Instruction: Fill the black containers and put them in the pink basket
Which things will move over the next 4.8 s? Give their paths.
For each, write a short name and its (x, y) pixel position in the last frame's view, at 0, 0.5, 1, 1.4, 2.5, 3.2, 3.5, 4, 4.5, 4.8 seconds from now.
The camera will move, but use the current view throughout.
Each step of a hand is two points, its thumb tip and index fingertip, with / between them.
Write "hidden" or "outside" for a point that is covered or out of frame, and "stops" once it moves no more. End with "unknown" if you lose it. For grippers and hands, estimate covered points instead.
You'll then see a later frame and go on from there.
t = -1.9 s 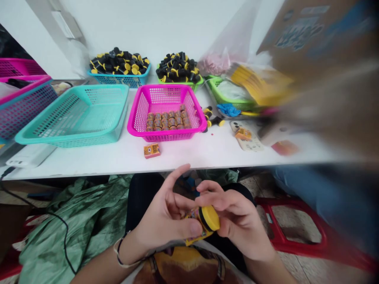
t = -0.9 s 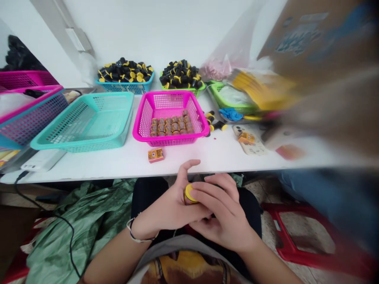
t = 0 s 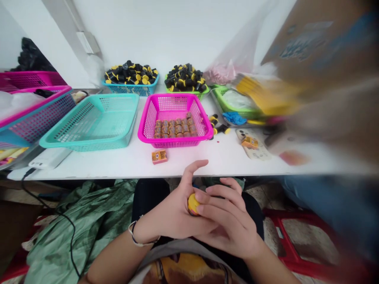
black container with yellow lid and label: (194, 205) (185, 148) hidden hidden (185, 117) stops
black container with yellow lid: hidden hidden hidden hidden (261, 189) (237, 187) (233, 176) (222, 177) (218, 183) (203, 193)
printed yellow sleeve label: hidden hidden hidden hidden hidden (194, 202) (208, 192) (205, 192) (202, 193) (194, 197)
left hand: (219, 226)/(207, 164) (192, 148)/(194, 145) unknown
right hand: (195, 219)/(193, 209) (204, 173)/(209, 155) (223, 146)/(225, 140) (217, 147)/(220, 141) (258, 197)/(262, 177) (248, 183)/(246, 178) (244, 173)/(245, 167) (233, 173)/(233, 167) (221, 189)/(226, 175) (211, 204)/(220, 194)

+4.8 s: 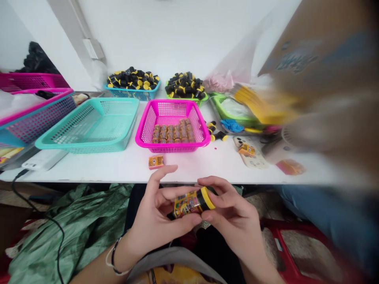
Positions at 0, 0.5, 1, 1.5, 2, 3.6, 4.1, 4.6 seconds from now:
black container with yellow lid: (196, 202) (196, 192) (200, 195) (192, 196) (185, 200) (183, 211) hidden hidden
printed yellow sleeve label: (187, 206) (191, 194) (198, 198) (190, 200) (184, 204) hidden hidden hidden
left hand: (200, 215)/(177, 169) (196, 207)/(187, 176) (209, 205)/(185, 163) (202, 206)/(170, 157) (205, 222)/(197, 178) (203, 229)/(203, 174) (187, 116)/(183, 116) (187, 121)/(185, 118)
right hand: (204, 213)/(213, 204) (218, 200)/(215, 188) (199, 207)/(205, 188) (192, 208)/(192, 195) (189, 217)/(188, 198) (182, 231)/(186, 216) (219, 152)/(222, 144) (217, 152)/(221, 147)

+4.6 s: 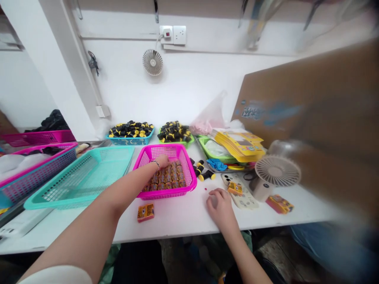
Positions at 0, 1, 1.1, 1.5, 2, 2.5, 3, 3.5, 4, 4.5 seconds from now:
black container with yellow lid: hidden (215, 181) (222, 196) (248, 254) (201, 233) (197, 253) (187, 254) outside (176, 258) (172, 267)
printed yellow sleeve label: hidden hidden hidden (144, 215) (173, 249) (185, 261) (168, 266) outside (172, 267) (169, 275)
left hand: (176, 164)/(175, 161) (146, 222)/(157, 214) (147, 221)/(155, 215) (140, 218)/(145, 201) (176, 252)/(171, 229) (175, 264)/(184, 241) (178, 277)/(158, 244) outside/(172, 247) (186, 269)/(165, 233) outside/(188, 232)
right hand: (207, 194)/(210, 188) (212, 183)/(212, 177) (221, 198)/(220, 190) (242, 261)/(245, 243) (199, 240)/(203, 219) (200, 258)/(199, 236) (185, 269)/(192, 248) outside/(193, 260) outside/(173, 253) outside/(168, 270)

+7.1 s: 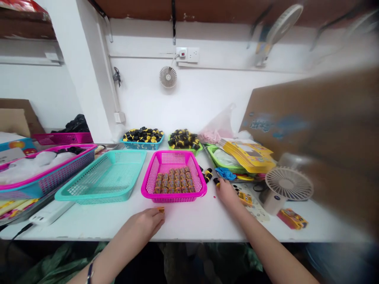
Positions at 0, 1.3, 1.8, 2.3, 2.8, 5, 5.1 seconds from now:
black container with yellow lid: (217, 183) (216, 236) (217, 248) (215, 256) (205, 258) outside outside
printed yellow sleeve label: hidden (186, 253) (196, 255) (194, 261) (190, 260) hidden hidden
left hand: (161, 218)/(167, 221) (184, 248)/(188, 248) (187, 254)/(189, 216) (188, 260)/(192, 226) (191, 273)/(186, 225) outside/(199, 247) outside/(196, 247)
right hand: (214, 183)/(217, 179) (223, 241)/(219, 223) (226, 250)/(218, 230) (223, 255)/(215, 234) (212, 271)/(208, 242) unknown

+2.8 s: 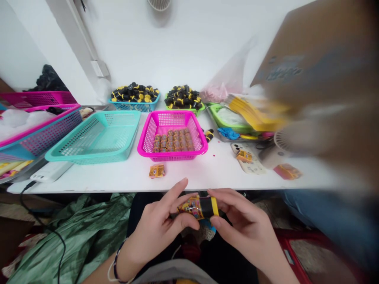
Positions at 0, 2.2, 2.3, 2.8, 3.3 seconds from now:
black container with yellow lid: (206, 207) (185, 241) (181, 236) (181, 215) (182, 217)
left hand: (191, 216)/(186, 179) (213, 282)/(199, 198) (211, 280)/(196, 198) (206, 237)/(191, 185) (207, 241)/(193, 181)

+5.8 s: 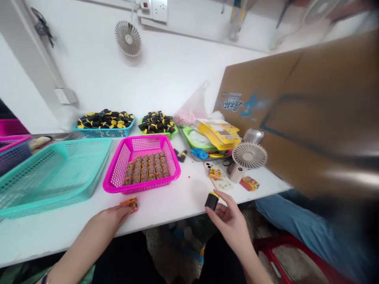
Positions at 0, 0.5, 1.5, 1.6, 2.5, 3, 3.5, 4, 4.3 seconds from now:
black container with yellow lid: (212, 200) (191, 223) (183, 243) (182, 244) (180, 249) (169, 255) (163, 263) (159, 258) (158, 261)
printed yellow sleeve label: hidden (144, 230) (171, 258) (165, 260) (161, 264) (149, 266) (151, 267) (158, 265) (155, 271)
right hand: (208, 206)/(212, 191) (190, 234)/(195, 213) (191, 241)/(191, 235) (189, 242)/(192, 239) (187, 254)/(194, 256) (176, 265)/(182, 268) (169, 283)/(168, 275) (163, 283)/(154, 248) outside/(151, 263)

